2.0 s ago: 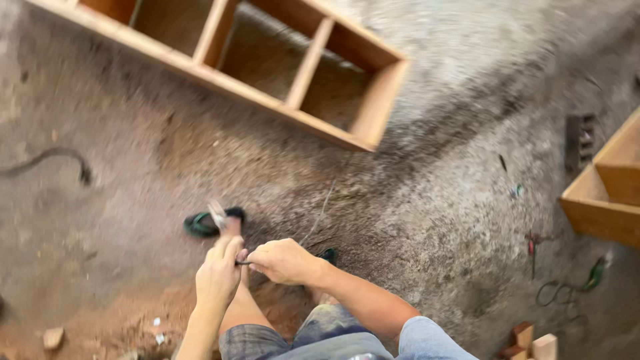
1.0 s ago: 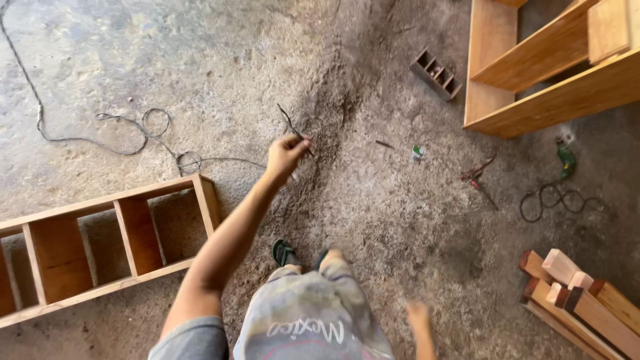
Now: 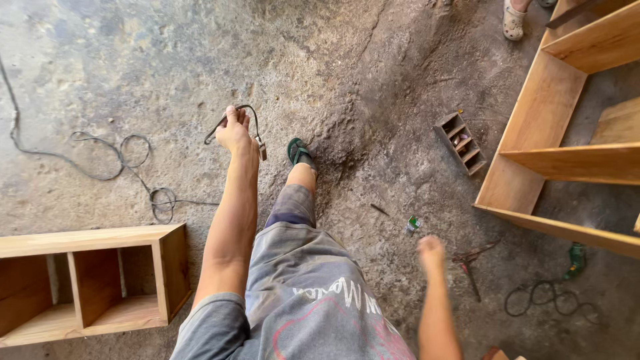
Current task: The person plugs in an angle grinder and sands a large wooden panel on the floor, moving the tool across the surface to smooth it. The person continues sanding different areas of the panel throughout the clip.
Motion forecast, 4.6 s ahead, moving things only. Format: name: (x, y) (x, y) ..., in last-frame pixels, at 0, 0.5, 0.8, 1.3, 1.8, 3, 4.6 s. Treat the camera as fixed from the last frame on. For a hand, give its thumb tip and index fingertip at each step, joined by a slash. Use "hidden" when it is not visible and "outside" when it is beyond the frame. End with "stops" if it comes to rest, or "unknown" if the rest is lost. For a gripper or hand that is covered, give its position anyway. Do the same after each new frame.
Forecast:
power strip with black extension cord: (261, 149) (262, 69) stops
left hand: (229, 108)/(231, 112) (250, 125)/(238, 134) (215, 143)/(190, 172) outside outside unknown
right hand: (415, 233)/(415, 238) (421, 156)/(423, 157) (442, 156)/(443, 163) outside unknown

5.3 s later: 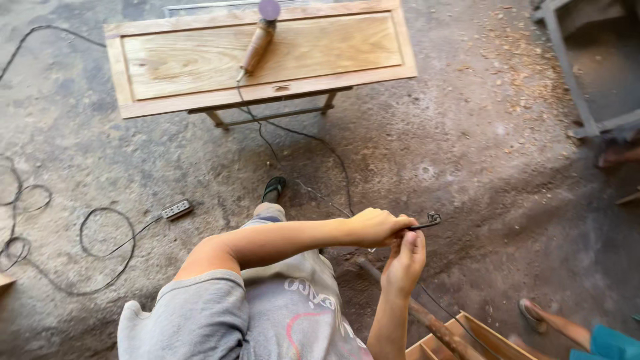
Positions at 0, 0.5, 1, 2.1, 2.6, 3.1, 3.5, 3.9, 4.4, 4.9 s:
power strip with black extension cord: (177, 210) (177, 210) (177, 210) (177, 210) (177, 210) (172, 208) (170, 208) (167, 206) (158, 199) (158, 199)
yellow angle grinder: (259, 42) (259, 42) hidden (148, 236) (129, 249) (122, 252) (127, 249) stops
black grinder plug with cord: (428, 221) (363, 245) (325, 246) (223, 168) (193, 204) (193, 202) (193, 203) (193, 197) (202, 197) (200, 199)
left hand: (405, 243)/(412, 230) (274, 79)/(258, 63) (266, 62)/(259, 71) (163, 236)/(164, 236) (144, 249)/(151, 249) (136, 250)/(139, 249) (139, 248)/(142, 247) stops
right hand: (415, 235)/(410, 223) (362, 254)/(358, 253) (325, 245)/(329, 245) (215, 170)/(216, 165) (188, 205)/(188, 202) (188, 205)/(190, 202) (190, 205)/(192, 202) (189, 199)/(192, 197) (195, 194)/(204, 197) (194, 198)/(203, 199)

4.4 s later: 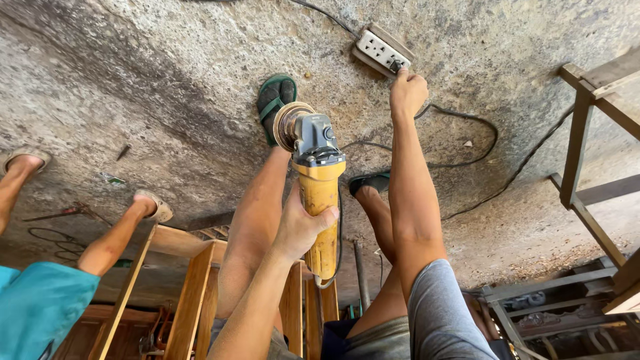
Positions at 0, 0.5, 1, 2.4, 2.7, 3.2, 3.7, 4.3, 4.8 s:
yellow angle grinder: (318, 182) (316, 175) (314, 173) outside outside outside outside outside outside
black grinder plug with cord: (397, 68) (392, 68) (394, 70) (391, 5) stops
left hand: (337, 211)/(327, 178) (335, 205)/(327, 176) (334, 202)/(324, 171) outside/(542, 321) outside/(569, 351) outside outside/(542, 347) (579, 345)/(577, 322) (619, 347)/(619, 310)
right hand: (404, 67)/(400, 84) (396, 68)/(397, 84) (398, 69)/(390, 87) outside/(517, 324) outside outside outside/(590, 351) (593, 350)/(597, 341) (592, 328)/(597, 319)

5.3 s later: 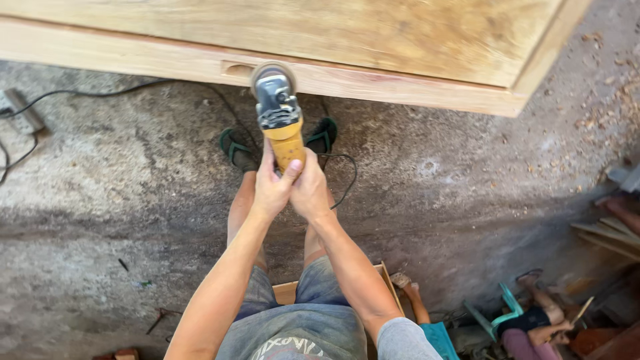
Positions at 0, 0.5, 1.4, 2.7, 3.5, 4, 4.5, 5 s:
yellow angle grinder: (282, 125) (391, 136) (374, 134) (494, 160) (336, 105) outside outside outside
left hand: (304, 162)/(280, 129) (394, 170)/(368, 133) (399, 169)/(378, 140) (496, 192)/(489, 144) (358, 148)/(315, 101) outside outside outside
right hand: (285, 168)/(302, 149) (366, 169)/(384, 159) (368, 170)/(383, 155) (460, 174)/(470, 170) (330, 152)/(343, 120) (6, 55)/outside outside outside

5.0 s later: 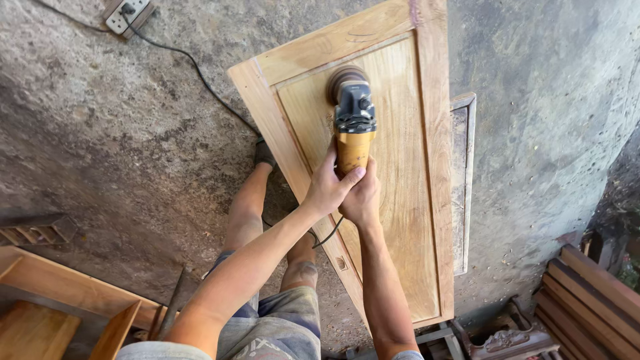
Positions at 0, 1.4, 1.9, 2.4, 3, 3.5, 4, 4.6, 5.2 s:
yellow angle grinder: (353, 130) (386, 109) (376, 119) (374, 170) (369, 125) (369, 134) (361, 119) (377, 176) (375, 159)
left hand: (361, 171)/(340, 135) (388, 149)/(368, 106) (376, 160)/(362, 117) (363, 201)/(357, 157) (354, 157)/(352, 109) (362, 171)/(358, 127) (356, 162)/(352, 123) (368, 209)/(364, 165) (378, 205)/(370, 167)
right hand: (335, 172)/(354, 154) (355, 144)/(378, 133) (346, 152)/(366, 143) (339, 188)/(356, 184) (335, 142)/(353, 138) (336, 154)/(352, 152) (332, 145)/(348, 142) (345, 191)/(362, 191) (338, 182)/(358, 177)

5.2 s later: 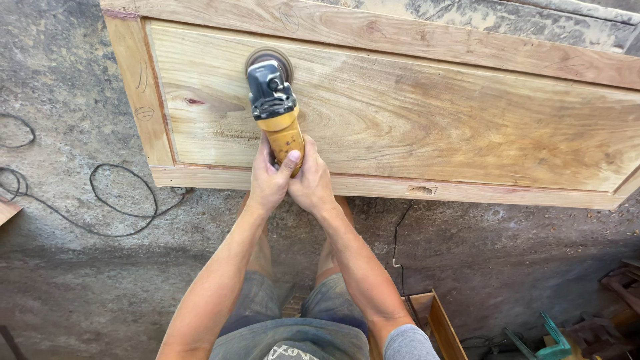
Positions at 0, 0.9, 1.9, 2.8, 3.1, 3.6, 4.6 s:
yellow angle grinder: (277, 115) (372, 121) (450, 127) (442, 129) (490, 135) (485, 138) (244, 110)
left hand: (304, 152)/(288, 122) (384, 160)/(352, 122) (457, 166)/(425, 126) (471, 169)/(438, 132) (502, 171)/(468, 131) (488, 175)/(460, 132) (256, 149)/(234, 120)
right hand: (283, 163)/(302, 135) (357, 161)/(375, 143) (428, 164)/(444, 149) (433, 167)/(447, 148) (463, 168)/(478, 155) (460, 168)/(467, 154) (246, 155)/(258, 130)

